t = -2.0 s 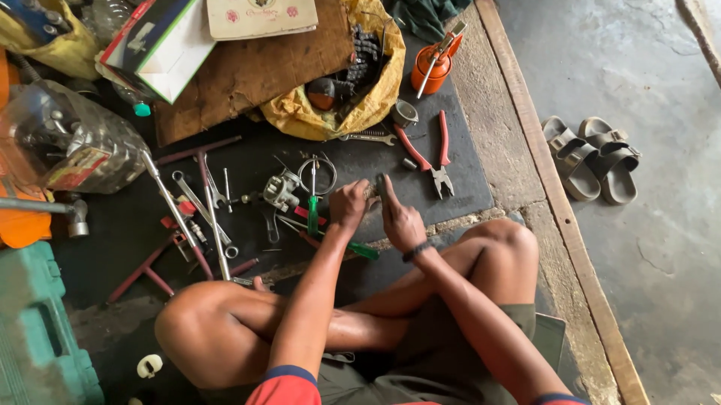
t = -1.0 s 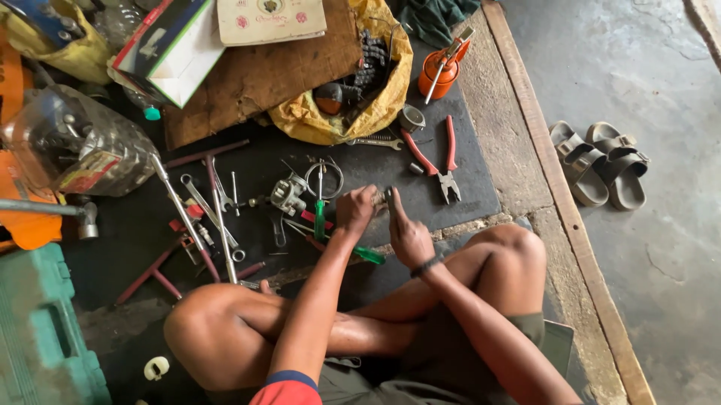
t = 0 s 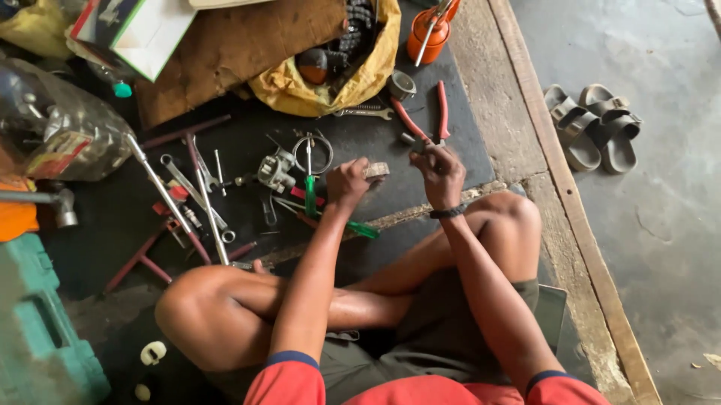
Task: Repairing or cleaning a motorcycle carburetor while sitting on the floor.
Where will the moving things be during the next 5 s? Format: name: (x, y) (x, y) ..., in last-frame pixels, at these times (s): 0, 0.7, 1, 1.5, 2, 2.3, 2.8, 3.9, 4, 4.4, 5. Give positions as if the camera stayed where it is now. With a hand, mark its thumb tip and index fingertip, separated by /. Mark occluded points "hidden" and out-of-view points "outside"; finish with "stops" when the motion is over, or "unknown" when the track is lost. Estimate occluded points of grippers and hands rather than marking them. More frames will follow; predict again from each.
flat teal-and-grey abrasive file: (427, 153) (385, 167) (382, 173) (381, 174) (378, 160) (377, 163) (381, 180) (383, 177) (379, 165) (377, 163) (377, 159)
left hand: (384, 173)/(367, 165) (359, 162)/(363, 163) (375, 170)/(363, 166) (374, 170)/(363, 169) (367, 170)/(364, 167) (375, 174)/(364, 169) (368, 170)/(363, 168) (374, 173)/(364, 165) (373, 173)/(364, 164) (367, 170)/(362, 168) (368, 169)/(363, 166)
right hand: (413, 154)/(419, 152) (382, 174)/(388, 147) (385, 188)/(392, 154) (385, 186)/(388, 154) (382, 179)/(386, 147) (383, 183)/(388, 150) (383, 192)/(388, 159) (385, 193)/(387, 160) (382, 186)/(386, 153) stops

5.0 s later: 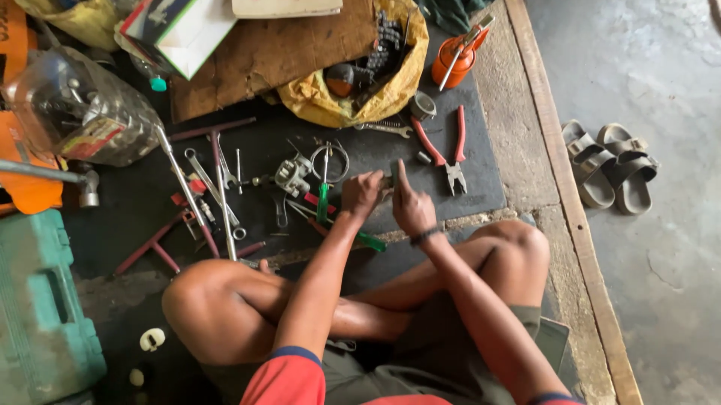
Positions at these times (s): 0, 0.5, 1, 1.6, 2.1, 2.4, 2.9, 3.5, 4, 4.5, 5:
flat teal-and-grey abrasive file: (395, 174) (396, 192) (396, 182) (396, 194) (394, 176) (394, 175) (414, 173) (430, 166) (408, 181) (422, 176) (391, 183)
right hand: (397, 196)/(404, 165) (396, 202)/(402, 170) (398, 202)/(405, 169) (397, 204)/(404, 174) (396, 195)/(404, 164) (396, 194)/(404, 165) (405, 183)/(411, 156) (430, 172)/(441, 156) (403, 198)/(423, 168) (419, 192)/(444, 165) (394, 200)/(407, 167)

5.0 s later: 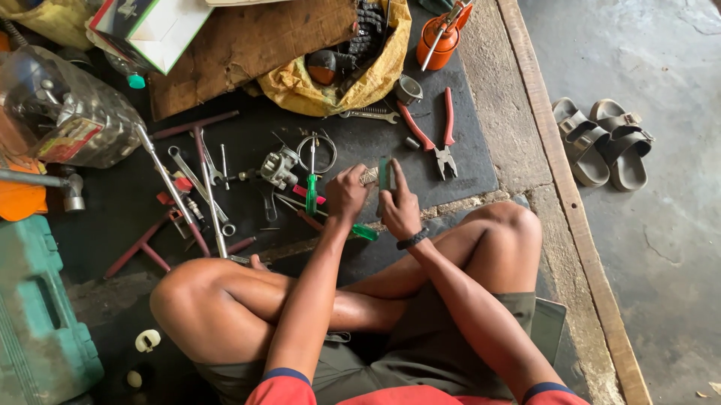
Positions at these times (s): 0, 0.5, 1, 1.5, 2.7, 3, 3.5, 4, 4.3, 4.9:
flat teal-and-grey abrasive file: (384, 173) (383, 173) (381, 176) (384, 181) (383, 185) (382, 181) (383, 190) (381, 176) (382, 172) (382, 178)
left hand: (372, 181)/(364, 172) (374, 180)/(365, 169) (374, 184)/(366, 176) (381, 193)/(368, 176) (371, 179)/(369, 180) (379, 188)/(366, 175) (379, 182)/(363, 181) (379, 192)/(366, 180) stops
right hand: (387, 191)/(399, 157) (386, 193)/(396, 157) (383, 194)/(391, 159) (381, 199)/(393, 165) (380, 202)/(393, 168) (382, 202)/(393, 167) (383, 208)/(392, 171) (380, 200)/(391, 167) stops

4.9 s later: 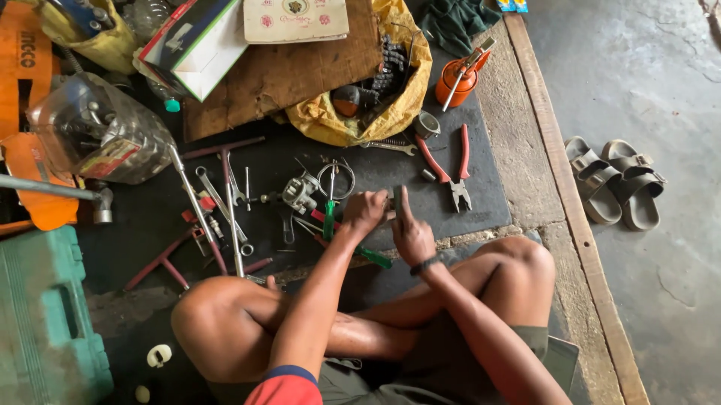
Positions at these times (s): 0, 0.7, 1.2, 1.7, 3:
left hand: (393, 211)/(380, 201) (393, 210)/(381, 201) (388, 205)/(380, 200) (395, 222)/(375, 197) (380, 186)/(375, 197)
right hand: (396, 222)/(407, 188) (394, 221)/(407, 187) (395, 227)/(406, 192) (405, 224)/(424, 193) (390, 233)/(400, 199)

